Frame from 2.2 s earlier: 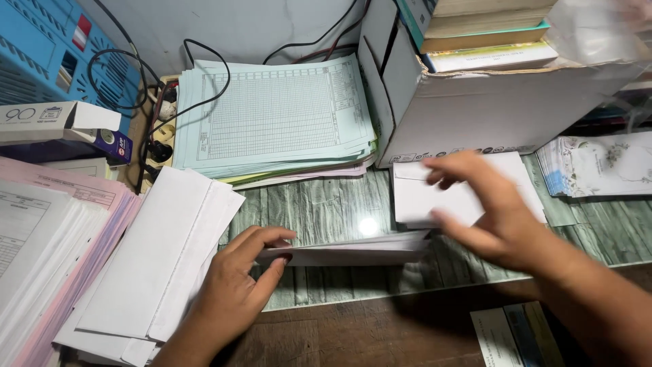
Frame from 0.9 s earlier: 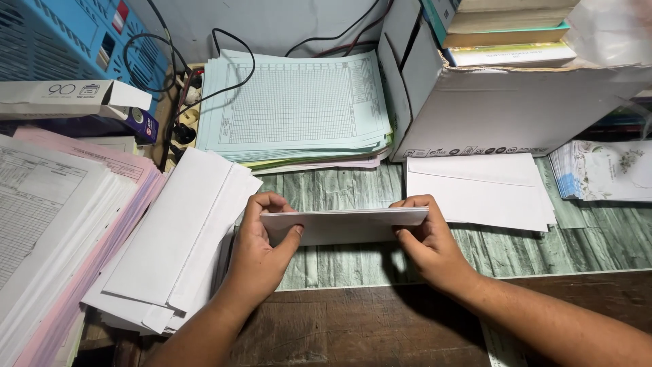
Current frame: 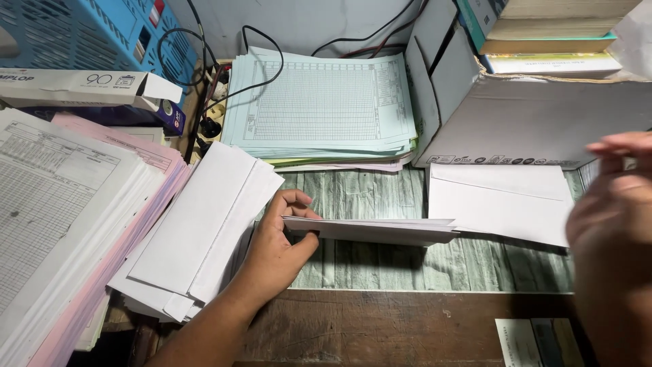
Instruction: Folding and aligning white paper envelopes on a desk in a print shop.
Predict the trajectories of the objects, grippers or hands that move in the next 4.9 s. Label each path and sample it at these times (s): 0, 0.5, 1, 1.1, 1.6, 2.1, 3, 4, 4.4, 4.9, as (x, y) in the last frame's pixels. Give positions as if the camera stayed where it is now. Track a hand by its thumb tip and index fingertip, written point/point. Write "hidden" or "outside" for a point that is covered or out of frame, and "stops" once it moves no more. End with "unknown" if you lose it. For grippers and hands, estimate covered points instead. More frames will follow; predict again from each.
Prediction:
stack of white envelopes: (369, 230) (371, 229) (376, 226) (380, 223) (374, 234) (382, 227) (384, 288) (373, 247) (373, 263) (367, 222)
small bunch of white envelopes: (202, 222) (202, 222) (202, 222) (202, 222) (202, 222) (202, 222) (197, 226) (172, 149) (279, 164) (302, 160)
left hand: (309, 238)/(305, 205) (312, 232)/(305, 207) (315, 246)/(309, 191) (315, 244)/(306, 185) (315, 253)/(319, 186) (317, 241)/(333, 210) (285, 229)/(264, 180) (149, 191)/(147, 173) (241, 188)/(225, 157) (294, 208)/(328, 206)
right hand: (558, 200)/(604, 170) (421, 250)/(431, 186) (430, 234)/(437, 211) (434, 232)/(443, 207) (429, 245)/(426, 192) (430, 238)/(426, 209) (425, 268)/(428, 255) (439, 258)/(442, 251) (437, 254)/(438, 244) (431, 224)/(440, 222)

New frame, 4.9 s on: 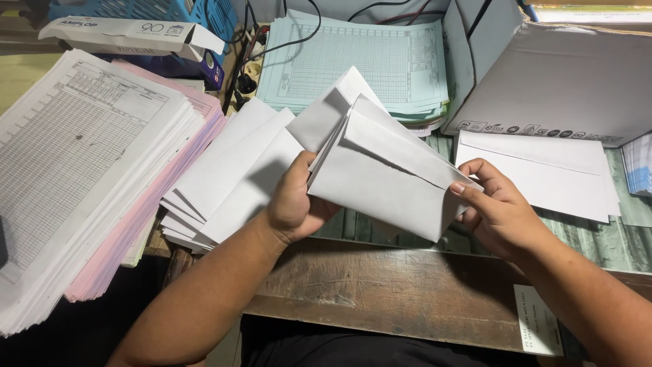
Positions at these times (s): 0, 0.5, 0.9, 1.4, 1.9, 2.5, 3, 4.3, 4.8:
stack of white envelopes: (392, 173) (407, 179) (404, 184) (399, 191) (396, 198) (394, 197) (399, 199) stops
small bunch of white envelopes: (334, 110) (354, 125) hidden hidden hidden hidden hidden hidden hidden
left hand: (323, 152)/(356, 152) (350, 188)/(320, 112) (343, 192)/(337, 177) (333, 208)/(335, 172) (331, 215)/(334, 182) (316, 206)/(330, 195) (315, 206)/(326, 192) (320, 205)/(326, 191) (322, 207)/(327, 191)
right hand: (456, 183)/(465, 182) (470, 184)/(474, 176) (472, 186)/(479, 177) (463, 195)/(473, 177) (456, 206)/(458, 169) (458, 222)/(461, 171) (448, 221)/(445, 196) (444, 217)/(433, 197) (448, 213)/(437, 195)

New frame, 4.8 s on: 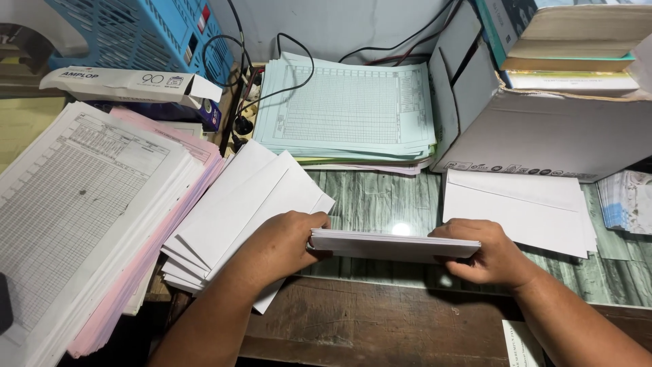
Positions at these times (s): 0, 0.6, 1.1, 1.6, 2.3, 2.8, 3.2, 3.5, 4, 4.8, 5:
stack of white envelopes: (393, 245) (400, 249) (400, 249) (403, 256) (400, 261) (395, 269) (399, 255) (401, 258) (398, 260) (400, 246) (400, 244)
few white envelopes: (263, 204) (263, 204) (263, 204) (263, 204) (263, 204) (263, 204) (263, 204) (263, 204) (263, 204) (278, 228) (278, 226)
left hand: (319, 254)/(324, 238) (323, 262)/(324, 251) (325, 259)/(324, 253) (331, 272)/(332, 259) (336, 282)/(338, 254) (333, 294)/(335, 266) (337, 265)/(347, 251) (343, 266)/(353, 229) (352, 266)/(350, 241) (301, 257)/(296, 213) (304, 255)/(274, 195)
right hand: (439, 258)/(428, 238) (451, 255)/(451, 257) (455, 260)/(452, 239) (454, 261)/(457, 244) (442, 280)/(449, 264) (447, 288)/(438, 272) (445, 270)/(457, 269) (447, 289)/(443, 231) (454, 274)/(458, 241) (453, 276)/(444, 250) (454, 274)/(447, 247)

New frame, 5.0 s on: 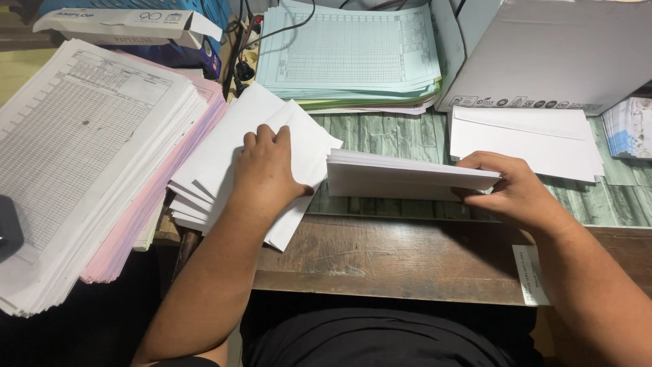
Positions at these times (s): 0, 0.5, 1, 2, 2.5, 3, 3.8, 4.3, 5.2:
stack of white envelopes: (410, 175) (422, 143) (441, 120) (419, 171) (415, 176) (421, 164) (419, 163) (415, 173) (411, 176)
few white envelopes: (285, 168) (301, 128) (324, 116) (382, 109) (364, 130) (376, 122) hidden hidden hidden
left hand: (313, 190)/(281, 130) (289, 103)/(292, 118) (285, 103)/(281, 99) (319, 140)/(347, 129) (333, 141)/(339, 130) (356, 150)/(331, 155) (354, 168)/(359, 143) (358, 173)/(357, 146) (364, 150)/(366, 135)
right hand: (464, 199)/(457, 173) (474, 182)/(482, 167) (494, 173)/(494, 131) (469, 173)/(475, 157) (467, 181)/(474, 172) (476, 173)/(488, 161) (478, 167)/(491, 160) (471, 181)/(491, 148) (473, 166)/(478, 159)

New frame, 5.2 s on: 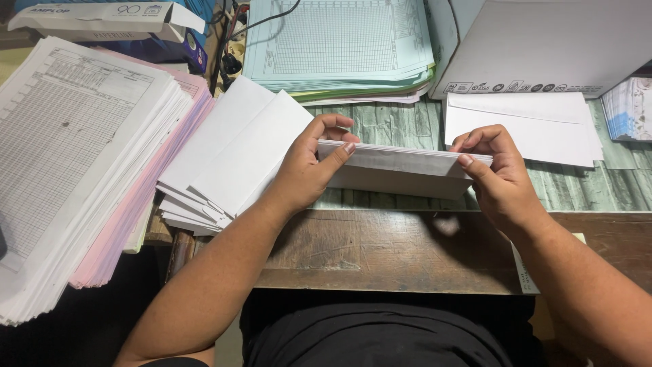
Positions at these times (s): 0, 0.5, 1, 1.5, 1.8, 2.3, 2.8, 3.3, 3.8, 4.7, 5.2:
stack of white envelopes: (401, 168) (402, 169) (401, 173) (416, 152) (430, 167) (429, 167) (409, 159) (405, 159) (405, 159) (407, 151) (401, 168)
left hand: (351, 143)/(353, 128) (355, 147)/(346, 122) (355, 175)/(349, 149) (341, 176)/(335, 135) (358, 174)/(358, 158) (359, 178)/(357, 163) (334, 175)/(341, 141) (347, 152)/(326, 133) (349, 156)/(328, 135) (351, 157)/(331, 135) (349, 148)/(340, 131)
right hand: (465, 155)/(470, 148) (460, 156)/(467, 148) (446, 179)/(464, 153) (456, 185)/(470, 121) (466, 169)/(483, 146) (466, 170)/(478, 151) (450, 165)/(462, 159) (445, 174)/(454, 165) (444, 173)/(453, 165) (445, 173)/(454, 162) (458, 157)/(465, 131)

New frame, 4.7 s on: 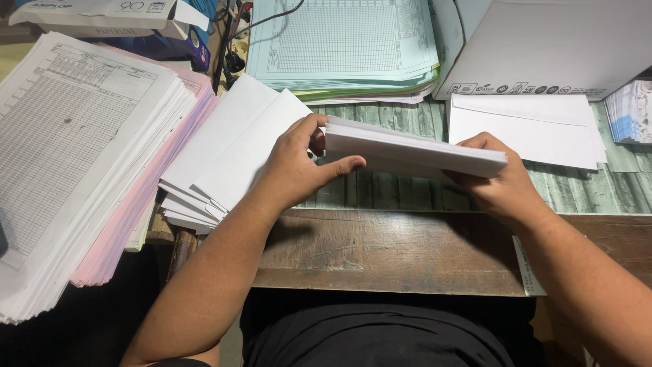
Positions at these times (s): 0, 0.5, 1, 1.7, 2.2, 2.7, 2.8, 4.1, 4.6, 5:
stack of white envelopes: (413, 151) (406, 169) (413, 224) (394, 180) (397, 176) (369, 165) (369, 165) (368, 160) (369, 147) (409, 176)
white envelope: (254, 150) (254, 150) (270, 155) (277, 101) (414, 204) (420, 203) (419, 203) (416, 203) (429, 199) (406, 227)
white envelope: hidden hidden hidden hidden (244, 148) (253, 149) (253, 149) (302, 153) (402, 224) (355, 243)
left hand: (357, 157)/(337, 134) (355, 148)/(346, 130) (298, 157)/(262, 99) (254, 86)/(253, 79) (376, 192)/(347, 124) (281, 144)/(271, 109) (283, 145)/(275, 115) (326, 139)/(324, 110) (399, 195)/(395, 165) (393, 196)/(393, 167)
right hand: (450, 174)/(459, 163) (463, 158)/(471, 132) (451, 203)/(443, 179) (440, 181)/(444, 164) (442, 174)/(422, 167) (425, 196)/(422, 172) (422, 197)/(417, 176) (424, 194)/(417, 179) (426, 178)/(416, 177) (414, 195)/(417, 179)

